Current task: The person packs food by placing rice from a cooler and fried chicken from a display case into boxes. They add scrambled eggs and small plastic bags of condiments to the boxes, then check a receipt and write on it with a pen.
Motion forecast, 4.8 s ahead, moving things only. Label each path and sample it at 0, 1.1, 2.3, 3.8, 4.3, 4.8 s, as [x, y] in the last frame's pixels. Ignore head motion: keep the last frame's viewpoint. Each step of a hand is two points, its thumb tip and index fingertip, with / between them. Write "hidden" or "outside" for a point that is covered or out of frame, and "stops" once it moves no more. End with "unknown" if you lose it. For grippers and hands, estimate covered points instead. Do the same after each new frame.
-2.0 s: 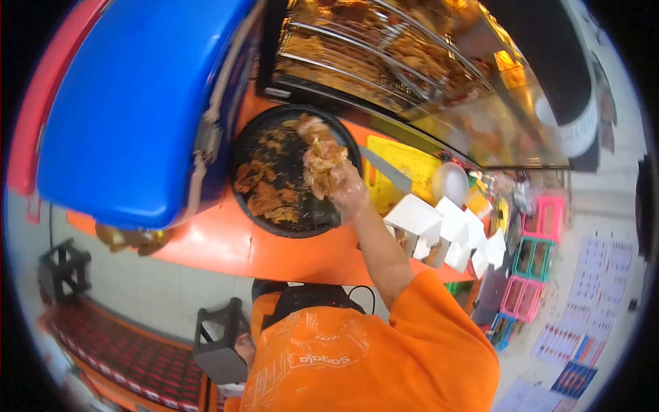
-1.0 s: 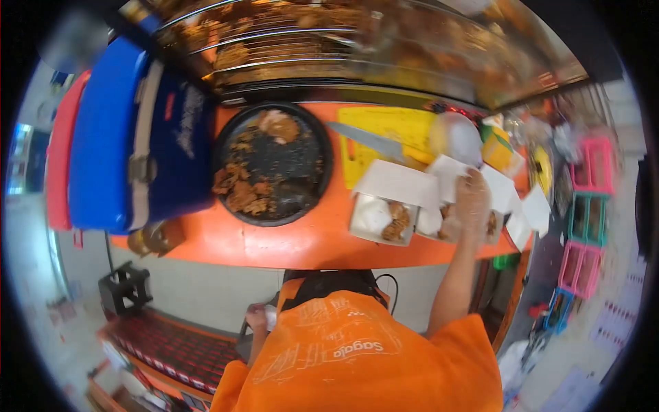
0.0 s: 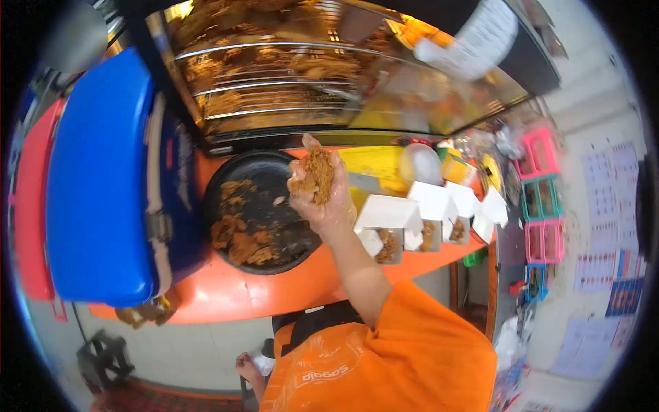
fried chicken piece: [314, 175] [482, 229] stops
paper receipt: [263, 365] [317, 345] [339, 271] [497, 230] [489, 191] [485, 199]
small black scoop: hidden hidden hidden [512, 173] [498, 174] [499, 183]
left hand: [246, 352]/[247, 351] [299, 340]/[296, 339] [345, 287]/[337, 273] [497, 244]/[495, 242] [494, 210]/[489, 190] [491, 214]/[482, 194]
right hand: [336, 147]/[315, 140] [450, 196]/[446, 191] [490, 214]/[491, 213] [512, 184]/[518, 178] [498, 178]/[501, 173] [503, 183]/[503, 181]

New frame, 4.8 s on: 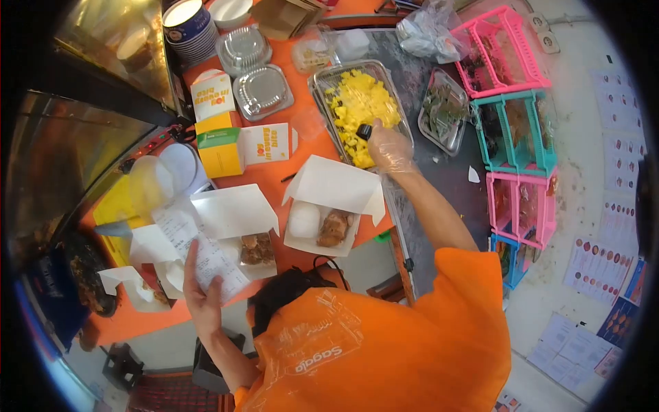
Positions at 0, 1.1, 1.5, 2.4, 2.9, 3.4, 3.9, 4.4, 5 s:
paper receipt: [201, 252] [241, 271] [287, 315] [291, 307] [237, 306] [241, 305] [250, 315] [237, 337] [232, 337]
small black scoop: [364, 132] [382, 134] [389, 135] [323, 211] [382, 150] [376, 141] [361, 139] [322, 183] [257, 258]
left hand: [220, 279]/[197, 240] [251, 297]/[236, 263] [298, 278]/[288, 253] [294, 303]/[286, 273] [233, 311]/[232, 304] [236, 308]/[233, 301] [241, 316]/[233, 306] [230, 333]/[222, 321] [223, 339]/[218, 330]
right hand: [376, 129]/[384, 122] [369, 147]/[372, 141] [380, 129]/[376, 127] [315, 217]/[336, 195] [378, 159]/[390, 147] [373, 147]/[369, 130] [356, 145]/[371, 140] [363, 142]/[362, 151] [258, 263]/[264, 240]

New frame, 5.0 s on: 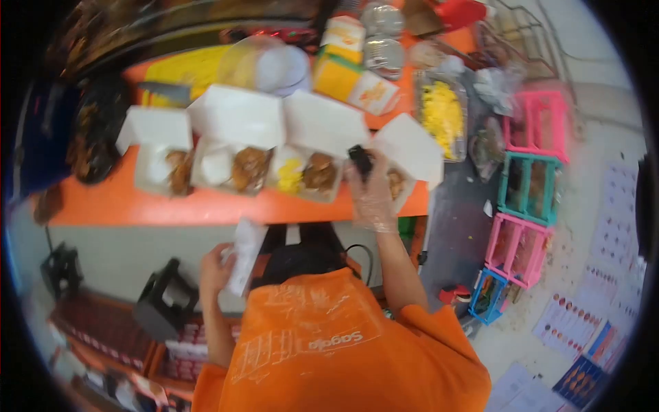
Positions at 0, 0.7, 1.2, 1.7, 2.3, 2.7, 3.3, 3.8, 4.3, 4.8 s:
paper receipt: [245, 255] [259, 252] [268, 251] [245, 263] [190, 212] [212, 231] [243, 255] [243, 255] [245, 255] [226, 277]
small black scoop: [360, 160] [448, 122] [449, 131] [375, 128] [205, 147] [414, 116] [450, 111] [448, 120] [439, 117] hidden
left hand: [233, 254]/[231, 242] [257, 269]/[256, 265] [262, 261]/[261, 256] [236, 245]/[225, 232] [210, 172]/[207, 151] [210, 240]/[205, 232] [243, 261]/[240, 257] [242, 264]/[241, 260] [244, 262]/[242, 258] [220, 260]/[212, 254]
right hand: [357, 165]/[375, 147] [450, 126]/[455, 127] [442, 123]/[445, 135] [455, 123]/[445, 126] [203, 156]/[225, 140] [396, 119]/[412, 113] [450, 120]/[456, 116] [450, 123]/[454, 121] [437, 115]/[446, 118] [450, 118]/[439, 122]

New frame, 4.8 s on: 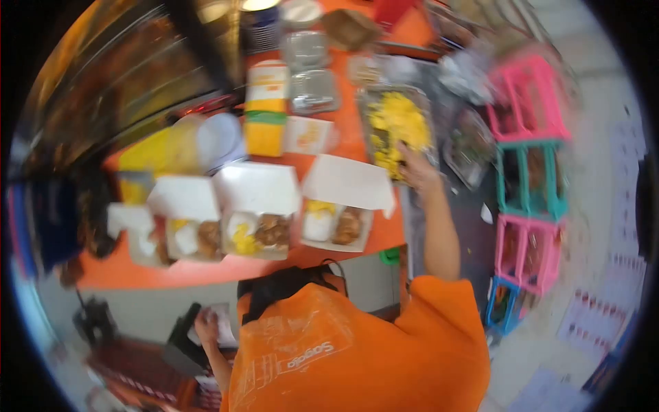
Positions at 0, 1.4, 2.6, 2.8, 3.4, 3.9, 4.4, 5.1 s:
white takeaway box: [341, 208] [341, 208] [354, 199] [354, 198] [354, 199] [353, 203] [355, 203] [359, 199]
paper receipt: [219, 324] [168, 296] [326, 252] [323, 255] [319, 261] [320, 264] [320, 263] [328, 250]
left hand: [212, 312]/[206, 306] [180, 296]/[177, 280] [320, 247]/[298, 227] [320, 272]/[306, 257] [312, 291]/[312, 290] [311, 292]/[311, 290] [309, 293]/[308, 292] [319, 305]/[314, 299]
right hand: [399, 138]/[392, 143] [421, 155]/[441, 149] [334, 229]/[337, 226] [330, 230]/[336, 228] [329, 232]/[335, 229] [329, 233]/[334, 229] [360, 240]/[364, 239] [468, 153]/[474, 143]

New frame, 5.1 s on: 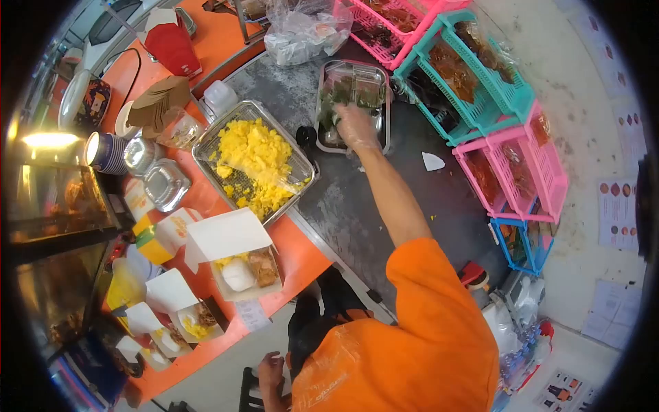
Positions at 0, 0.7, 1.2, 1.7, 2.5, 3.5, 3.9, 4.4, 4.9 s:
small bag of greens: [342, 103] [302, 241] [226, 276] stops
small bag of greens: hidden hidden [236, 329] [192, 319] hidden [197, 321] stops
small bag of greens: hidden hidden [252, 342] [225, 361] [168, 330] stops
small bag of greens: hidden hidden [248, 349] [219, 372] [182, 375] [156, 358] stops
left hand: [281, 355]/[277, 350] [284, 240]/[275, 236] [213, 343]/[209, 331] [194, 372]/[193, 366] [183, 385]/[176, 380] [269, 310]/[267, 299] [293, 303]/[287, 296] [227, 354]/[223, 346] [175, 384]/[175, 380]
right hand: [339, 120]/[340, 102] [294, 242]/[292, 235] [201, 334]/[207, 329] [173, 358]/[180, 349] [159, 391]/[164, 385] [360, 149]/[357, 152] [305, 312]/[293, 307] [226, 362]/[231, 352] [163, 408]/[166, 401]

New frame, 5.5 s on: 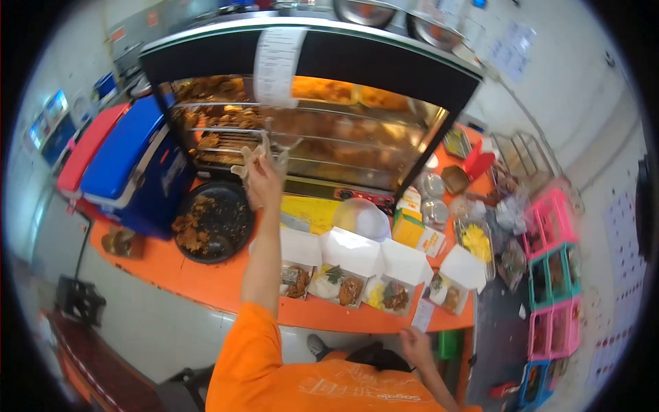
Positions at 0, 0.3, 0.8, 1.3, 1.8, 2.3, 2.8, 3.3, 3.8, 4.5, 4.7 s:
small bag of chili sauce: hidden hidden hidden hidden [554, 329] [517, 329] [511, 324] [490, 324] stops
small bag of chili sauce: hidden hidden hidden hidden hidden hidden hidden [505, 338] [525, 339] [506, 337] [507, 339]
left hand: [269, 159]/[265, 156] [307, 182]/[303, 177] [394, 348]/[386, 349] [429, 348]/[421, 351] [459, 344]/[454, 341] [525, 333]/[521, 334] [519, 317]/[515, 321] [494, 323]/[490, 315] [502, 338]/[503, 331] [508, 329]/[506, 328] [510, 336]/[507, 333]
right hand: [404, 333]/[403, 329] [409, 396]/[405, 397] [480, 388]/[468, 391] [561, 334]/[566, 331] [558, 332]/[559, 332] [556, 327]/[560, 327] [559, 318]/[561, 318] [513, 339]/[508, 343] [532, 340]/[529, 339] [509, 334]/[506, 335] [504, 340]/[501, 342]

